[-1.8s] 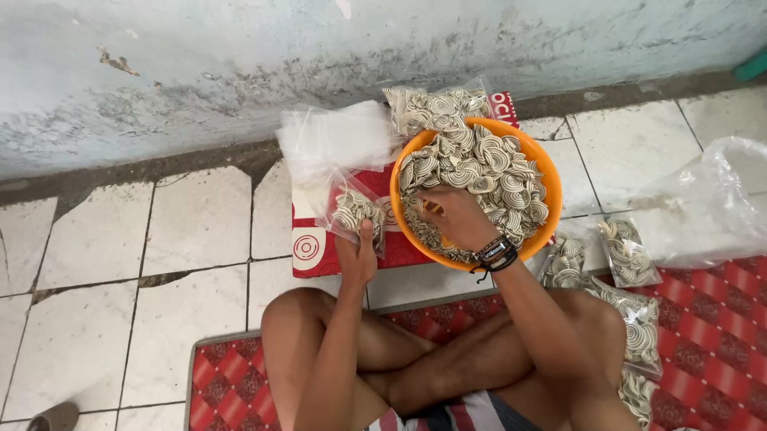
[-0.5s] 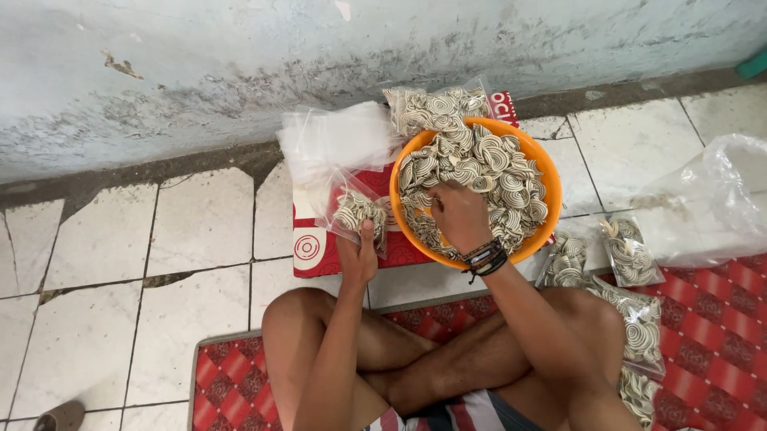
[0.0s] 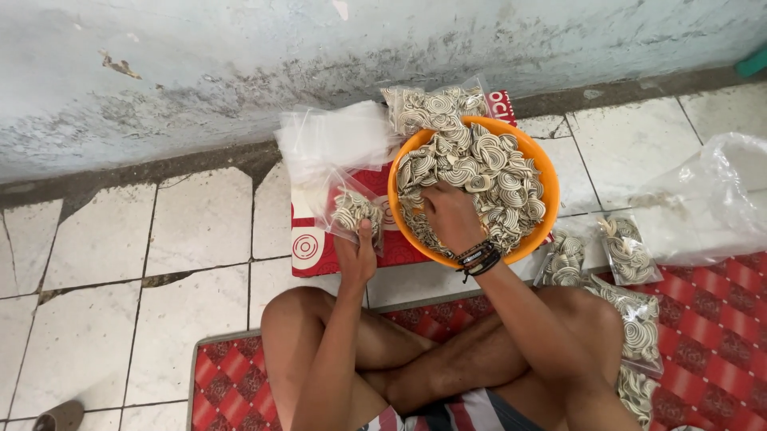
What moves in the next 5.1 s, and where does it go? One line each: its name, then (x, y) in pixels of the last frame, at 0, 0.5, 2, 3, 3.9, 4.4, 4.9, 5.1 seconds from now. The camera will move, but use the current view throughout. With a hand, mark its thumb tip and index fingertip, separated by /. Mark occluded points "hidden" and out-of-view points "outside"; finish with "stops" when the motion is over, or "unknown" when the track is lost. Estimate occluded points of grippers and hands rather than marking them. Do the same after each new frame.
small clear plastic bag of spiral crackers: (352, 212) (342, 214) (353, 203) (367, 206) (402, 220) stops
left hand: (366, 225)/(360, 204) (365, 227)/(353, 209) (379, 220)/(350, 200) (385, 222)/(353, 197) (401, 244)/(386, 206) stops
right hand: (427, 197)/(422, 195) (432, 205)/(426, 203) (436, 224)/(433, 224) (460, 208)/(457, 204) (462, 206)/(460, 199) (452, 201)/(453, 196) stops

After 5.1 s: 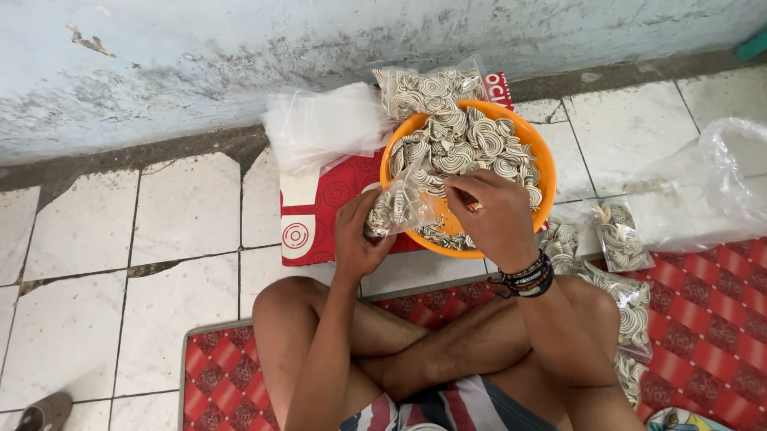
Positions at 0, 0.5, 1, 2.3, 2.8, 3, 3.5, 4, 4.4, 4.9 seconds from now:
spiral-striped cracker: (434, 183) (430, 185) (417, 190) hidden hidden hidden hidden hidden hidden hidden
right hand: (445, 186)/(446, 181) (442, 189)/(444, 178) (436, 189)/(429, 181) (414, 204)/(411, 207) (404, 219)/(407, 209) (391, 235)/(401, 218) (390, 238)/(398, 221) (410, 239)/(409, 199) (425, 235)/(396, 205) (416, 232)/(391, 203)

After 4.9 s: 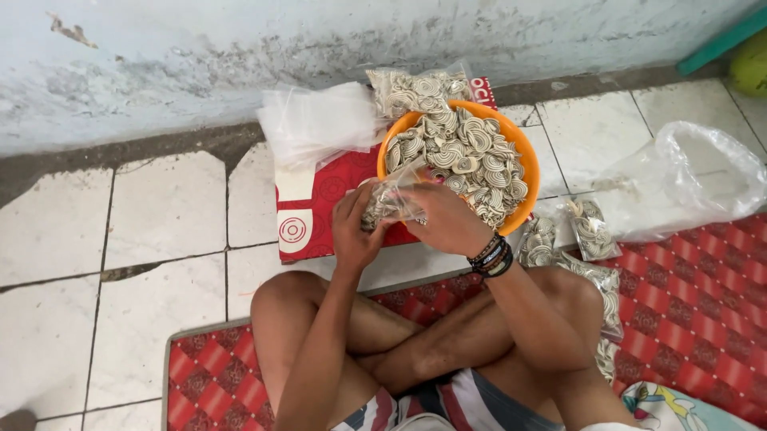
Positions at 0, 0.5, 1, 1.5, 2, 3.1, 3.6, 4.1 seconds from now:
right hand: (413, 220)/(388, 193) (414, 224)/(387, 206) (403, 226)/(403, 217) (399, 218)/(403, 210) (396, 228)/(398, 199) (395, 223)/(399, 218) (400, 221)/(402, 216) (459, 164)/(459, 149)

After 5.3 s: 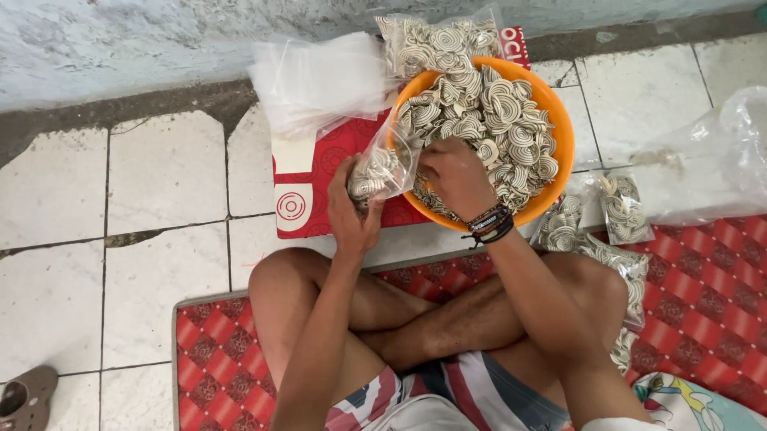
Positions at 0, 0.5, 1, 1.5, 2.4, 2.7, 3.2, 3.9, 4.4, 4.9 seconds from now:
small clear plastic bag of spiral crackers: (381, 170) (381, 172) (387, 174) (393, 175) (396, 174) stops
left hand: (387, 201)/(351, 159) (386, 202)/(353, 160) (392, 201)/(359, 160) (396, 200)/(361, 161) (396, 201)/(366, 161) (396, 200)/(366, 161) (405, 205)/(380, 163) (406, 203)/(381, 161) (407, 204)/(382, 163) (403, 202)/(376, 159)
right hand: (424, 167)/(418, 164) (444, 172)/(437, 174) (440, 185)/(438, 176) (429, 204)/(418, 190) (418, 203)/(423, 192) (435, 186)/(432, 185) (468, 156)/(467, 144) (448, 159)/(445, 142) (461, 160)/(446, 138) (455, 151)/(447, 133)

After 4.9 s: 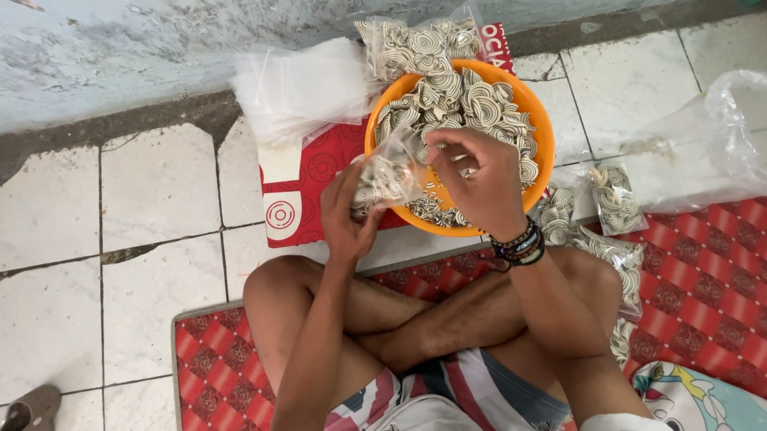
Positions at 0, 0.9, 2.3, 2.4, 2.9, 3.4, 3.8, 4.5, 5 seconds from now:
small clear plastic bag of spiral crackers: (386, 178) (301, 196) (378, 178) stops
spiral-striped cracker: hidden hidden (440, 137) (430, 149) (396, 170) hidden hidden hidden hidden
left hand: (389, 204)/(360, 162) (326, 193)/(277, 185) (398, 218)/(351, 162) (386, 222)/(353, 162) (371, 220)/(353, 163) (373, 219)/(355, 164) (366, 224)/(351, 162) (361, 218)/(336, 160) (362, 206)/(360, 163)
right hand: (435, 150)/(426, 133) (452, 176)/(451, 160) (471, 134)/(461, 121) (458, 139)/(448, 127) (417, 166)/(407, 161) (421, 173)/(400, 165) (478, 165)/(478, 159) (461, 180)/(463, 169) (446, 182)/(453, 166)

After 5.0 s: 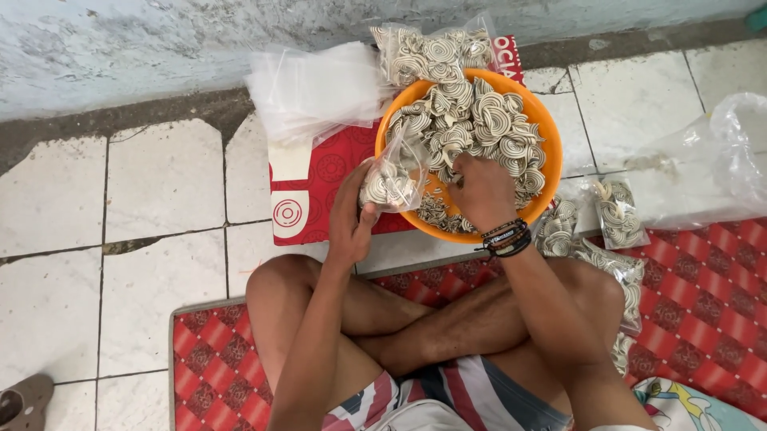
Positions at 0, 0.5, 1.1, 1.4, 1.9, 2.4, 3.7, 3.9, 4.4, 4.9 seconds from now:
right hand: (452, 185)/(460, 170) (434, 196)/(423, 182) (418, 207)/(415, 198) (433, 188)/(432, 187) (432, 207)/(428, 200) (435, 181)/(430, 159) (461, 178)/(460, 177) (465, 172)/(455, 163) (447, 185)/(442, 175) (441, 204)/(436, 197)

